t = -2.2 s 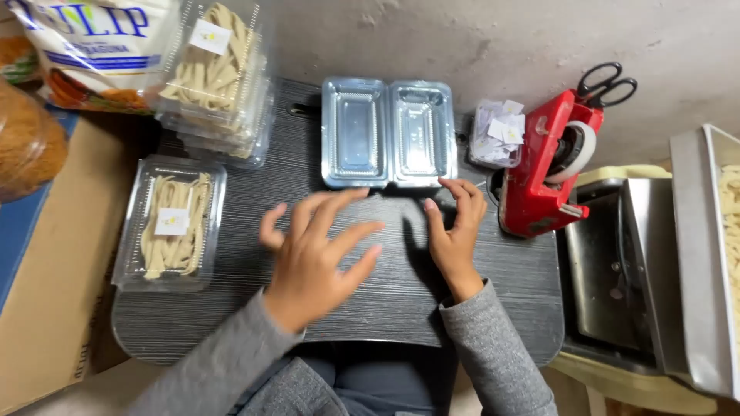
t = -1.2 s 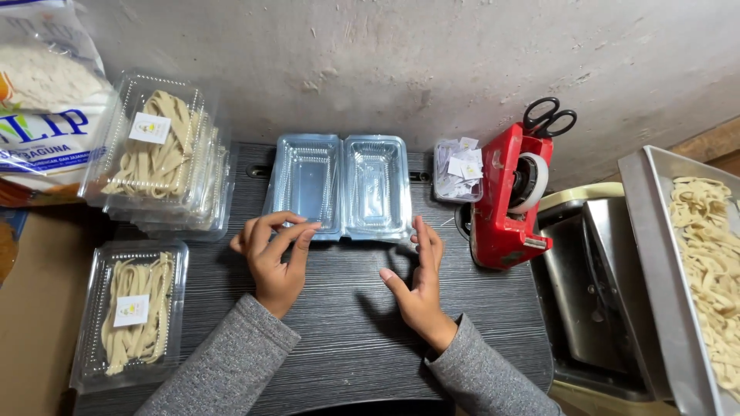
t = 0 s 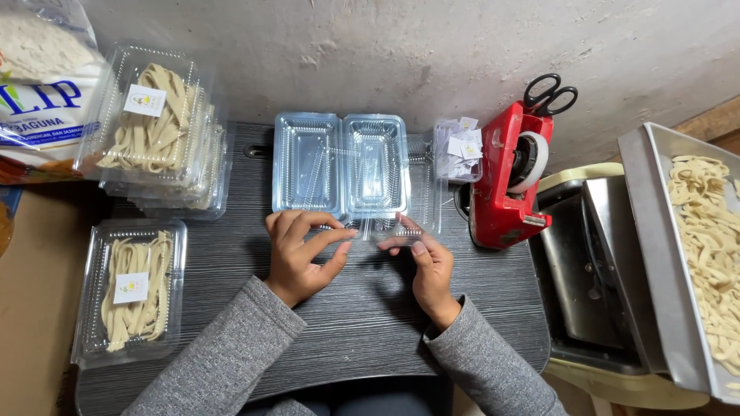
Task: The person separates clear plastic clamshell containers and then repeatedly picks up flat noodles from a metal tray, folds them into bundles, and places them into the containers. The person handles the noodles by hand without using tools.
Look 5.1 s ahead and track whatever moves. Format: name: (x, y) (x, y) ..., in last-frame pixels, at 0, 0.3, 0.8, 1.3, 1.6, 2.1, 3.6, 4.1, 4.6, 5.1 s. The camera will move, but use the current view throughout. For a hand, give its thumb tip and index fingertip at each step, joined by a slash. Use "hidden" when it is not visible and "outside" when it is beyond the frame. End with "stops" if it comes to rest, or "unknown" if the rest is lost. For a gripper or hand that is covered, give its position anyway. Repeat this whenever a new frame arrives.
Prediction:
single clear plastic clamshell container: (372, 191) (372, 191) (369, 188) (353, 185) (354, 187) (354, 187) (344, 185) (348, 171) (348, 170) (366, 178)
left hand: (347, 242)/(351, 236) (346, 240)/(350, 236) (348, 237)/(348, 234) (362, 245)/(366, 227) (363, 248)/(365, 231) (359, 248)/(364, 234) (344, 237)/(340, 231) (338, 230)/(324, 214) (341, 223)/(333, 201) (358, 267)/(347, 235)
right hand: (417, 244)/(400, 216) (412, 247)/(399, 215) (399, 247)/(387, 236) (383, 246)/(379, 232) (375, 251)/(378, 230) (379, 250)/(380, 231) (385, 251)/(380, 258) (395, 240)/(389, 249) (398, 239)/(391, 247) (411, 227)/(403, 234)

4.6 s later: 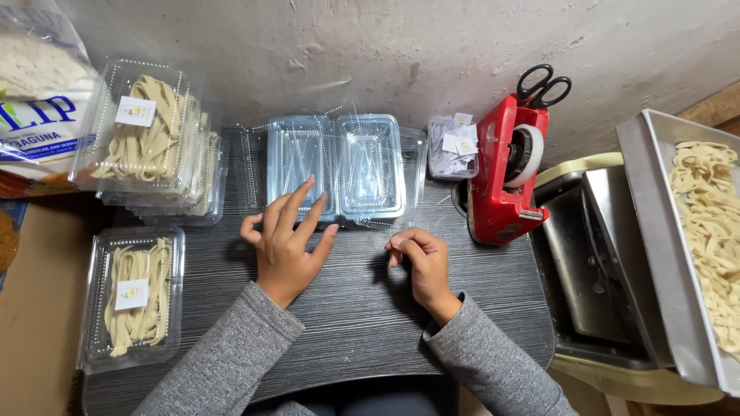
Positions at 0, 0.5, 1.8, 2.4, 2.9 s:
stack of open bluish clear clamshell containers: (335, 168) (335, 168) (346, 167) (360, 164) (360, 164)
single clear plastic clamshell container: (341, 170) (359, 177) (479, 343) (476, 356) (472, 370)
left hand: (335, 222)/(326, 201) (355, 266)/(341, 234) (416, 376)/(413, 368) (405, 396)/(439, 382) (402, 398)/(436, 389)
right hand: (393, 237)/(387, 245) (408, 224)/(400, 232) (384, 215)/(376, 200) (310, 272)/(310, 237) (285, 286)/(282, 231)

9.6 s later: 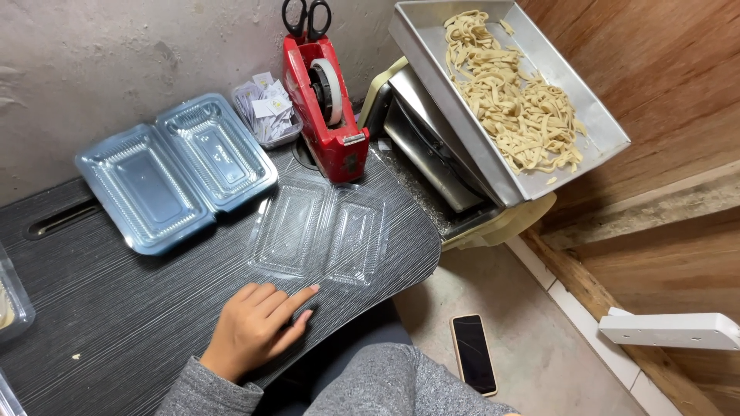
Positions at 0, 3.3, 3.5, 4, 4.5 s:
flat noodle strand: hidden (574, 116) (584, 110) (669, 80) (458, 196)

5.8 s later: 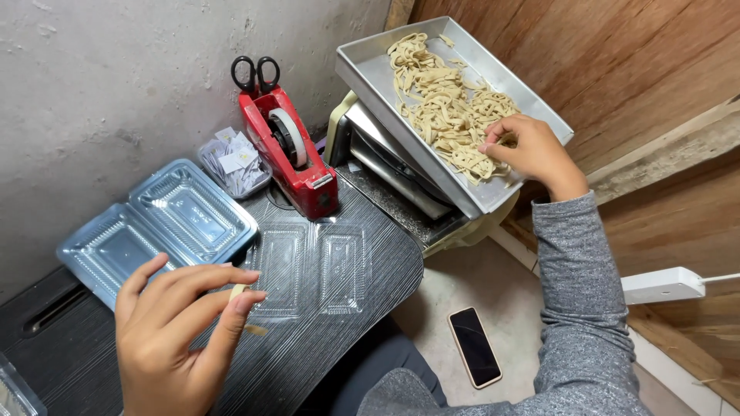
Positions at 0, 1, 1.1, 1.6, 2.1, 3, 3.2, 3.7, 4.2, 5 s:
flat noodle strand: (239, 298) (268, 273) (266, 275) (259, 284) (269, 286) (275, 275) (284, 273) (355, 274) (341, 242) (332, 206)
flat noodle strand: (486, 150) (338, 245) (300, 260) (268, 264) (284, 280) (296, 269) (307, 269) (368, 274) (352, 242) (341, 206)
small bunch of flat noodles: hidden hidden hidden hidden hidden hidden hidden hidden (472, 113) (472, 93)
left hand: (242, 291)/(258, 307) (286, 294)/(295, 267) (279, 301)/(295, 268) (279, 296)/(284, 289) (286, 314)/(298, 269) (280, 297)/(308, 267) (288, 298)/(317, 264) (370, 316)/(393, 269) (353, 264)/(375, 252) (329, 235)/(357, 215)
right hand: (484, 148)/(490, 150) (348, 278)/(340, 217) (308, 297)/(303, 233) (287, 304)/(266, 246) (324, 282)/(306, 252) (313, 298)/(311, 292) (330, 301)/(321, 287) (566, 214)/(560, 206) (475, 128)/(473, 110) (493, 96)/(492, 87)

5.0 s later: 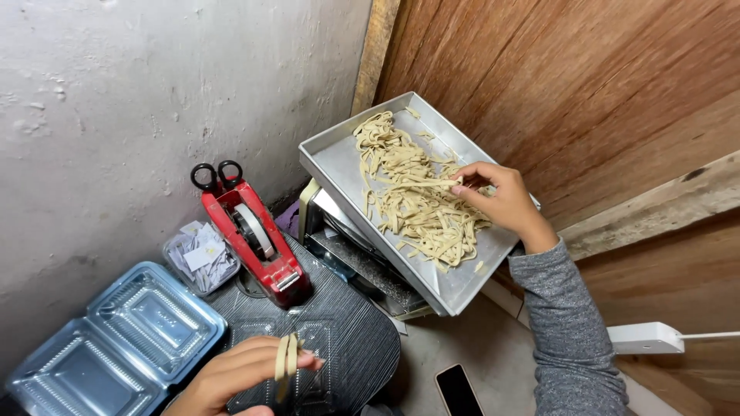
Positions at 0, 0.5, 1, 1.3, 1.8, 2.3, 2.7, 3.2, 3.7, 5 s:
flat noodle strand: (281, 359) outside (247, 376) (227, 379) (243, 366) (239, 367) (249, 362) (236, 363) (209, 367) (175, 375)
flat noodle strand: (291, 357) outside (257, 369) (239, 374) (254, 359) (250, 361) (259, 356) (247, 357) (220, 362) (187, 368)
small bunch of flat noodles: (434, 185) (467, 177) (327, 356) (304, 351) (284, 394) (274, 392) (278, 390) (290, 377) (249, 401) (264, 401)
left hand: (275, 405)/(311, 359) outside outside/(281, 353) outside/(256, 353) (277, 415)/(266, 352) (266, 412)/(265, 340) (271, 407)/(275, 333) (267, 406)/(264, 328) (240, 403)/(240, 325) (207, 413)/(217, 329)
right hand: (454, 189)/(453, 179) (484, 177)/(486, 164) (348, 354)/(346, 333) (314, 352)/(307, 326) (301, 386)/(295, 366) (296, 393)/(293, 359) (296, 389)/(290, 361) (317, 371)/(302, 346) (531, 340)/(545, 351) (320, 410)/(317, 413)

